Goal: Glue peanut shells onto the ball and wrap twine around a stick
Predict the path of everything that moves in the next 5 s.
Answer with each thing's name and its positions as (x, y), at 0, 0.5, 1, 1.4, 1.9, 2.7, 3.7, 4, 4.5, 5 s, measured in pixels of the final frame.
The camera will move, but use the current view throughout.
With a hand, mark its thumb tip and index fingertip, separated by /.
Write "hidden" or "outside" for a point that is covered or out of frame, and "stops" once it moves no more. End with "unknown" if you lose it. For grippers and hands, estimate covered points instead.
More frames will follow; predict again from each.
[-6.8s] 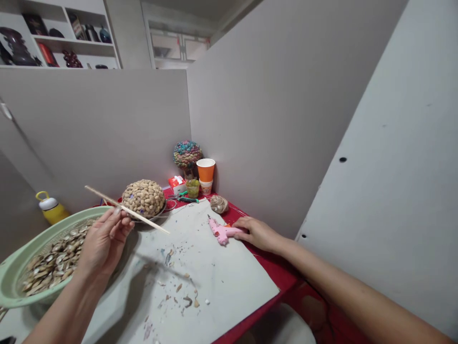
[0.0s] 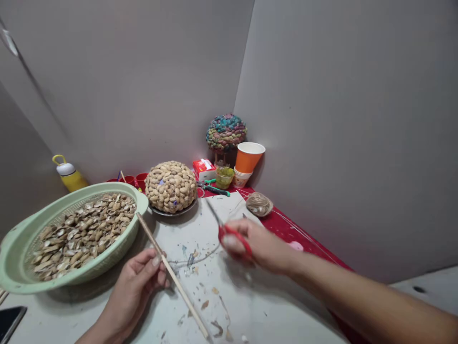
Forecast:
twine-wrapped wooden stick: (172, 273) (162, 299) (164, 323) (166, 334) outside (175, 339) (181, 316) (181, 311) (187, 298) (190, 253)
red-handled scissors: (228, 234) (203, 335) outside outside outside outside (208, 219) stops
loose length of jute twine: (200, 258) (210, 263) (214, 277) (213, 283) (218, 281) (221, 277) (221, 277) (209, 268) (199, 251) (190, 237)
left hand: (162, 258)/(165, 269) (154, 275)/(159, 268) (157, 296)/(158, 298) (159, 307)/(160, 309) (174, 318)/(175, 317) (173, 320)/(170, 322) (175, 290)/(177, 292) (176, 286)/(179, 299) (179, 278)/(183, 288) (189, 256)/(190, 253)
right hand: (217, 240)/(235, 250) outside outside outside outside outside (208, 227)/(210, 222) (220, 261)/(219, 262) (224, 220)/(221, 223) (197, 269)/(205, 287)

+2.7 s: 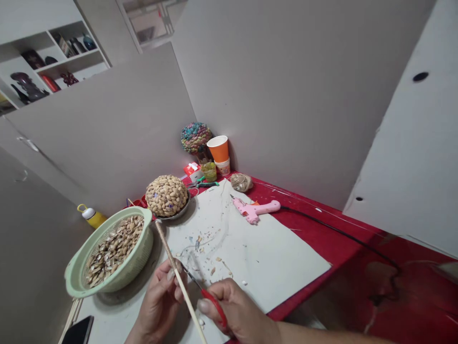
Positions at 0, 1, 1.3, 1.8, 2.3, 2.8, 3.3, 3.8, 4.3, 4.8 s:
twine-wrapped wooden stick: (181, 284) (187, 276) (187, 274) (190, 265) (185, 236) (186, 234) (186, 238) (191, 243) (195, 237) (196, 244)
red-handled scissors: (205, 296) (205, 212) stops
loose length of jute twine: (203, 243) (203, 243) (199, 240) (192, 236) (187, 233) (183, 230) stops
left hand: (175, 272)/(178, 277) (179, 261)/(182, 263) (181, 260)/(184, 267) (181, 255)/(186, 260) (182, 236)/(185, 236) (182, 234)/(186, 231) (187, 238)/(190, 238) (193, 244)/(196, 239) (194, 242)/(196, 237) (182, 248)/(191, 237)
right hand: (198, 301)/(222, 320) (205, 218)/(207, 213) (219, 239)/(219, 240) (203, 206)/(204, 209) (191, 244)/(202, 256) (193, 232)/(203, 257) (192, 243)/(196, 255) (192, 244)/(196, 260) (192, 232)/(205, 251) (200, 248)/(212, 254)

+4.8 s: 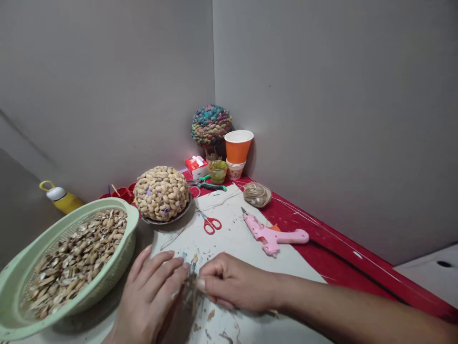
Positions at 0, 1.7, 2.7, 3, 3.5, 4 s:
twine-wrapped wooden stick: (195, 282) (188, 266) (175, 261) stops
pink hot glue gun: (273, 237) (273, 237) (242, 295) (219, 289) (217, 291) (214, 291)
left hand: (175, 287)/(191, 273) (187, 271)/(188, 269) (174, 262)/(172, 267) (173, 262)/(173, 268) (176, 264)/(177, 269) (177, 264)/(176, 269)
right hand: (199, 287)/(217, 302) (279, 229)/(261, 223) (246, 313)/(240, 299) (228, 309)/(227, 300) (223, 306)/(221, 297) (219, 298)/(229, 300)

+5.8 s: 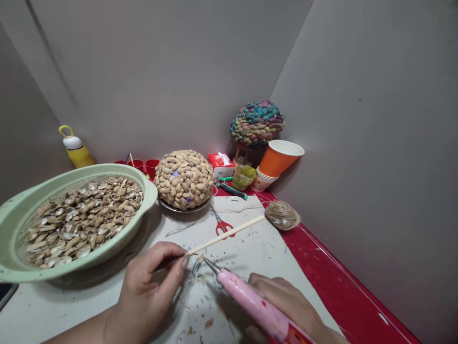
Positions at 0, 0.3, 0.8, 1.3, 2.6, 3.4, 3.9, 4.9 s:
twine-wrapped wooden stick: (193, 251) (194, 255) (195, 257) (194, 258) (194, 257) (189, 249) (192, 250) (199, 263)
pink hot glue gun: hidden (252, 313) (246, 313) (245, 311) (246, 314) (275, 283) (262, 258) (279, 266)
left hand: (184, 260)/(188, 258) (183, 270)/(192, 265) (183, 273)/(196, 271) (184, 270)/(193, 268) (183, 270)/(190, 263) (187, 251)/(178, 252) (193, 249)/(181, 250) (202, 272)/(192, 270)

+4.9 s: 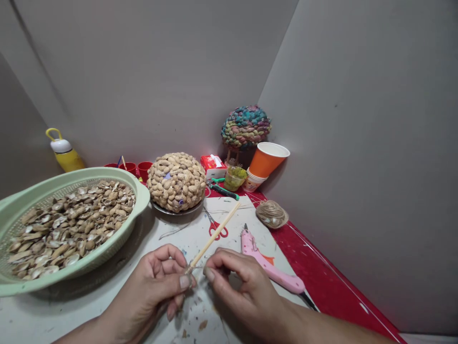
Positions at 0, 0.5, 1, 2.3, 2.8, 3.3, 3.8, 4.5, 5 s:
twine-wrapped wooden stick: (192, 266) (197, 265) (199, 267) (200, 268) (201, 271) (202, 270) (201, 268) (198, 265) (186, 263)
left hand: (194, 275)/(184, 273) (196, 272)/(191, 275) (198, 282)/(193, 282) (196, 274)/(192, 285) (197, 272)/(197, 295) (199, 279)/(200, 307) (195, 272)/(202, 305) (192, 264)/(203, 295) (185, 258)/(196, 277)
right hand: (210, 271)/(210, 285) (210, 269)/(210, 283) (210, 271)/(210, 285) (208, 271)/(207, 286) (210, 273)/(209, 290) (205, 273)/(207, 291) (205, 263)/(204, 278) (196, 267)/(197, 278) (210, 250)/(196, 249)

